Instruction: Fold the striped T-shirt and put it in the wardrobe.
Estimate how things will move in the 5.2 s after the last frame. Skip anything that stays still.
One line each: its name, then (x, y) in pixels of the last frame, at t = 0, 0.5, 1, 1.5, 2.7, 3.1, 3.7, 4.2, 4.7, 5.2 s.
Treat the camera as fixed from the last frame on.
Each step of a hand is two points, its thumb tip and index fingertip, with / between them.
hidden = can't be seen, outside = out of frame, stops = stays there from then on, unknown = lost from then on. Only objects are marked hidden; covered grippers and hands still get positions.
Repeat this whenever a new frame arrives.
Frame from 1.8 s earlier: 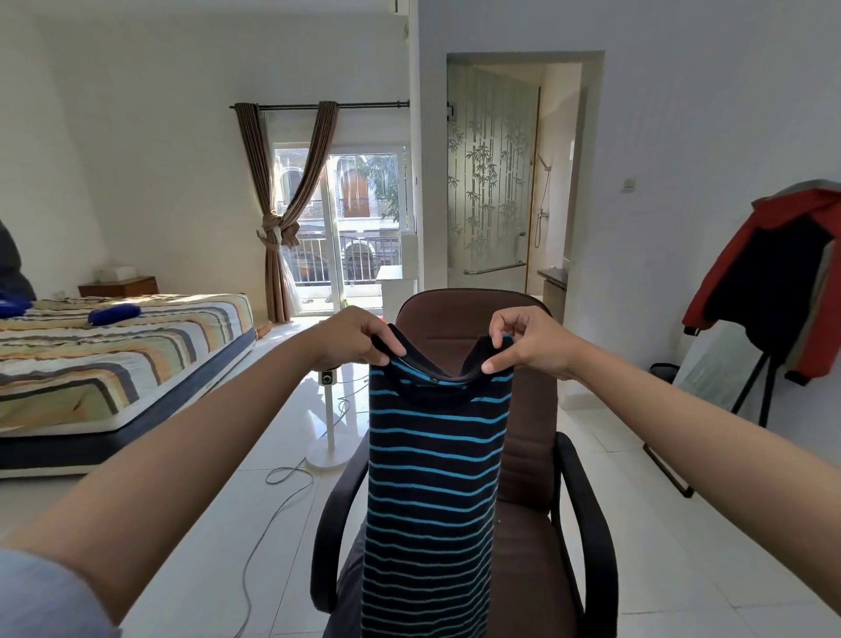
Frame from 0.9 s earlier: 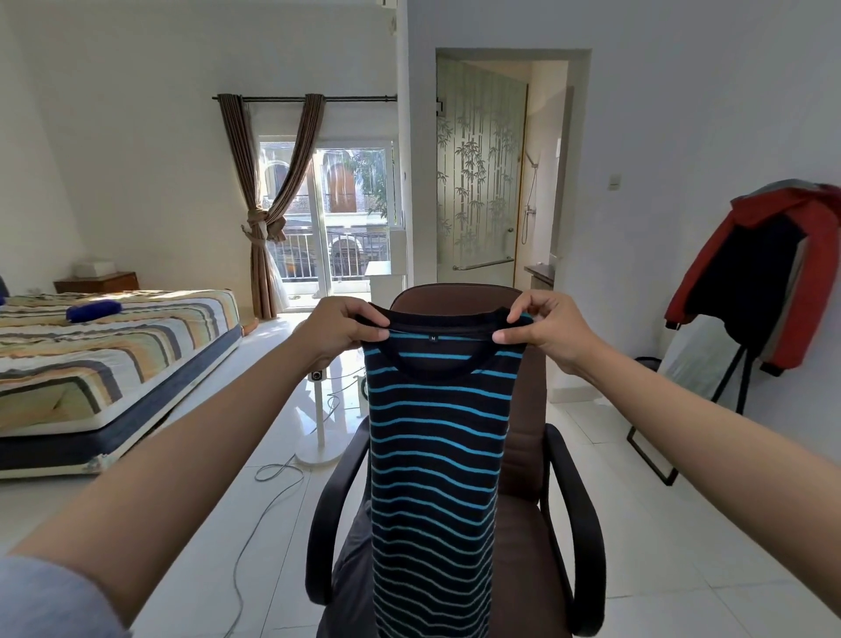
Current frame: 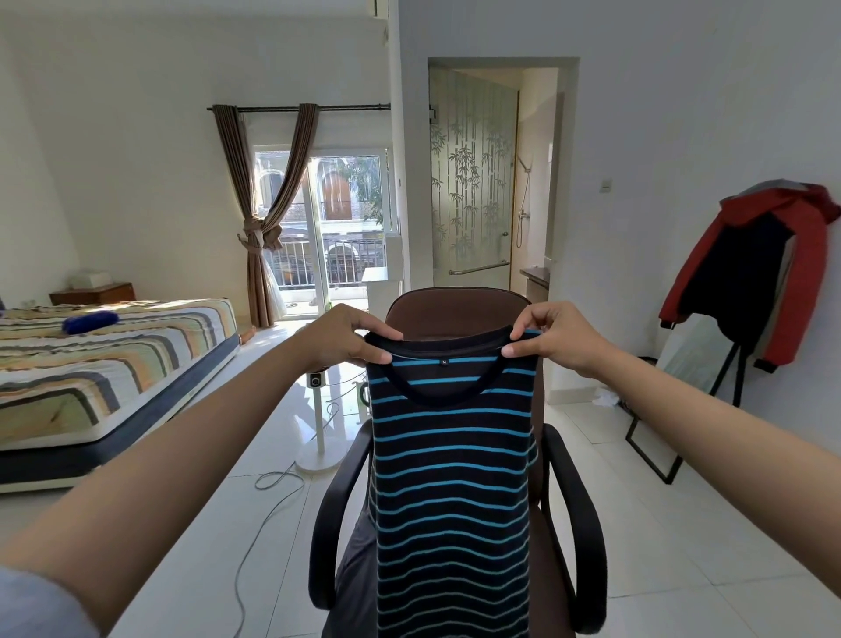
black and blue striped T-shirt: (452, 506) (464, 513) (477, 503) (473, 513) (465, 515) (472, 537) (470, 535) (481, 545) (481, 544) (481, 536)
left hand: (388, 357)/(401, 338) (384, 375)/(381, 361) (383, 372)/(386, 368) (394, 376)/(392, 365) (391, 385)/(394, 372) (383, 419)/(389, 414) (392, 406)/(403, 396) (393, 435)/(401, 432) (393, 442)/(397, 439) (390, 424)/(388, 422)
right hand: (503, 353)/(516, 341) (503, 359)/(516, 347) (516, 334)/(529, 324) (518, 351)/(531, 340) (523, 371)/(528, 354) (509, 391)/(513, 375) (515, 383)/(524, 371) (506, 410)/(512, 398) (506, 413)/(512, 401) (523, 394)/(531, 385)

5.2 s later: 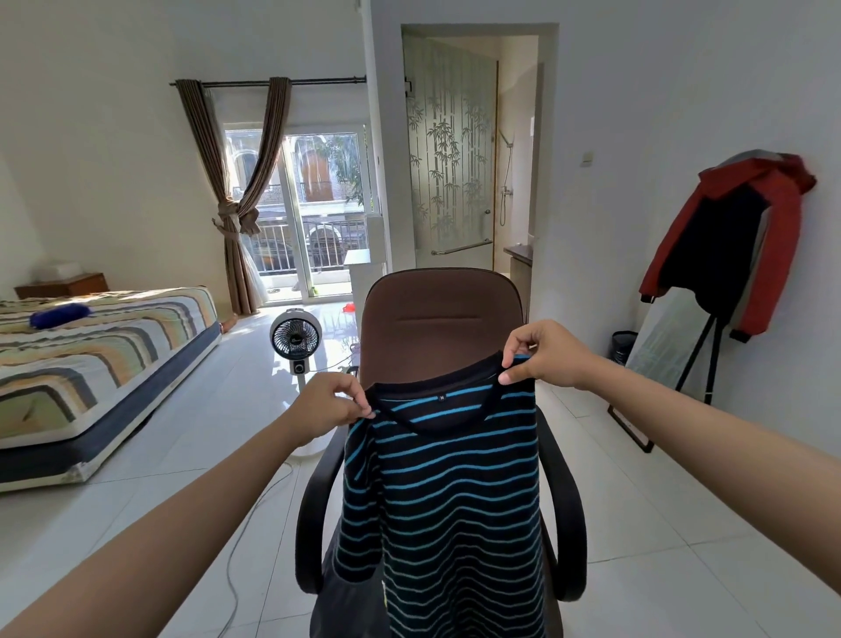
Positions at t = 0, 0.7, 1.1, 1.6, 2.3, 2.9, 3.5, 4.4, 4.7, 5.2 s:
black and blue striped T-shirt: (457, 522) (463, 510) (448, 500) (461, 505) (458, 509) (446, 511) (434, 516) (405, 503) (419, 456) (447, 375)
left hand: (364, 413)/(361, 411) (371, 393)/(362, 385) (367, 361)/(356, 348) (376, 361)/(359, 348) (381, 384)/(354, 361) (371, 382)/(370, 356) (368, 389)/(379, 363) (355, 365)/(372, 346) (376, 346)/(390, 333) (405, 292)/(416, 284)
right hand: (499, 377)/(506, 368) (506, 362)/(514, 352) (508, 353)/(523, 338) (514, 342)/(532, 325) (507, 363)/(524, 349) (493, 360)/(507, 341) (481, 375)/(497, 357) (469, 373)/(463, 349) (472, 353)/(464, 336) (481, 292)/(477, 277)

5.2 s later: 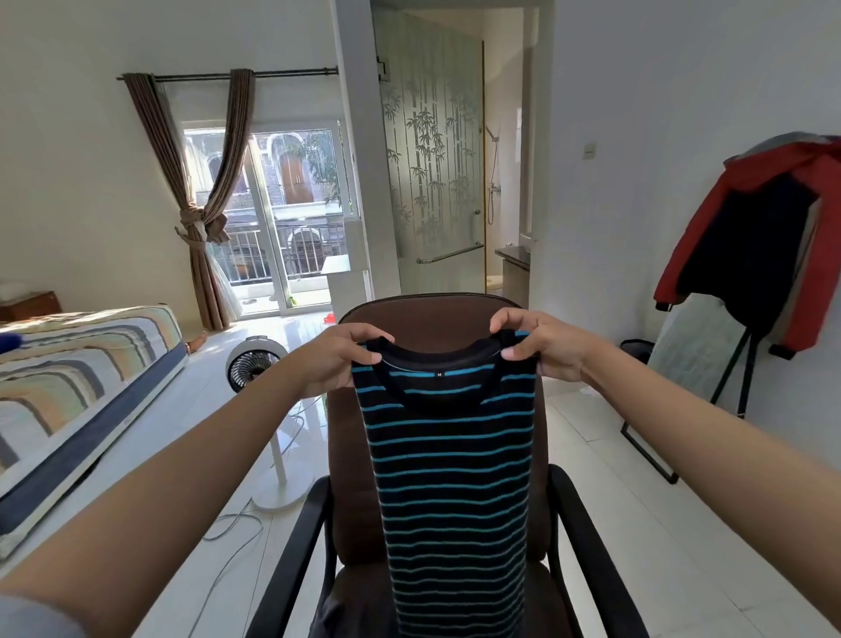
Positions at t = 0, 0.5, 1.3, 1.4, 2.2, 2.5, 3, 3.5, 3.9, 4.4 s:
black and blue striped T-shirt: (452, 513) (471, 507) outside outside outside outside outside outside outside outside
left hand: (376, 361)/(393, 347) (410, 453)/(423, 439) outside outside (434, 613)/(436, 597) (438, 608)/(431, 593) outside/(416, 633) outside outside/(425, 626) outside
right hand: (501, 361)/(494, 336) (515, 441)/(508, 414) outside outside (514, 611)/(510, 592) (514, 607)/(523, 595) (521, 634)/(545, 616) outside/(507, 635) outside/(507, 611) outside

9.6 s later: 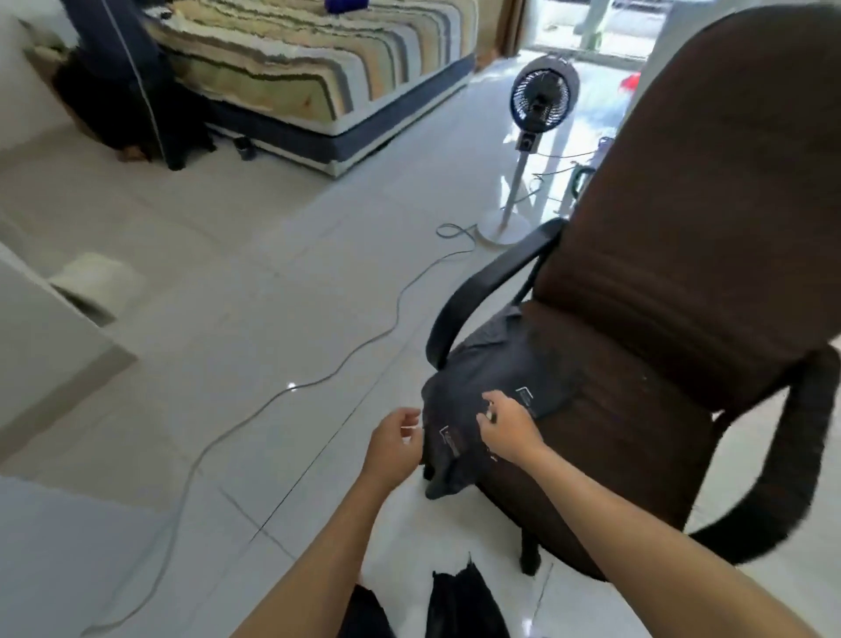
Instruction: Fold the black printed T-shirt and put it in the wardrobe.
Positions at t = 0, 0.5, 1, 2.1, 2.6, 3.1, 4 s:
black Indonesia print T-shirt: (484, 388) (484, 388) (484, 388) (493, 383) (494, 379) (491, 378) (495, 406)
left hand: (418, 429)/(419, 413) (529, 373)/(532, 366) (574, 360)/(579, 355) (528, 304)/(554, 321) (496, 275)/(543, 286) (444, 249)/(483, 252) (476, 202)/(483, 210)
right hand: (479, 416)/(484, 396) (594, 406)/(598, 399) (584, 397)/(588, 396) (545, 365)/(545, 343) (560, 376)/(555, 350) (578, 367)/(609, 354) (697, 350)/(690, 342)

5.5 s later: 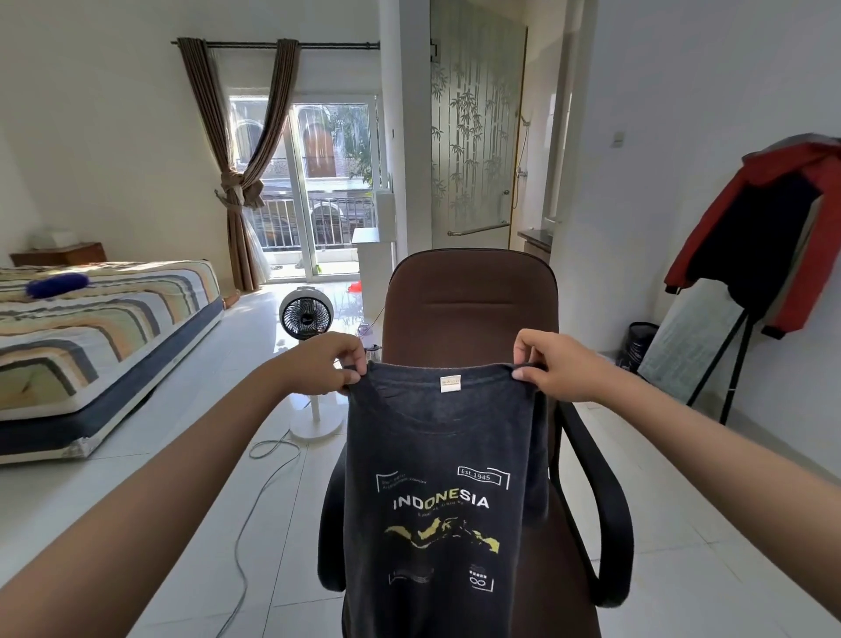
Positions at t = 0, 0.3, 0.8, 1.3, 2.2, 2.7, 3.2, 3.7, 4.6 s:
black Indonesia print T-shirt: (438, 520) (448, 533) (455, 551) (437, 525) (469, 487) (476, 507) (469, 518) (466, 517) (465, 533)
left hand: (353, 373)/(358, 373) (362, 408)/(367, 405) (379, 420)/(386, 420) (358, 368)/(365, 360) (392, 326)/(378, 310) (393, 318)/(361, 289) (395, 341)/(376, 323) (382, 340)/(358, 318) (400, 329)/(397, 291)
right hand: (513, 372)/(522, 368) (520, 380)/(529, 377) (536, 393)/(545, 390) (536, 385)/(526, 375) (530, 336)/(571, 308) (539, 320)/(574, 292) (539, 367)/(568, 325) (528, 359)/(575, 330) (532, 339)/(562, 303)

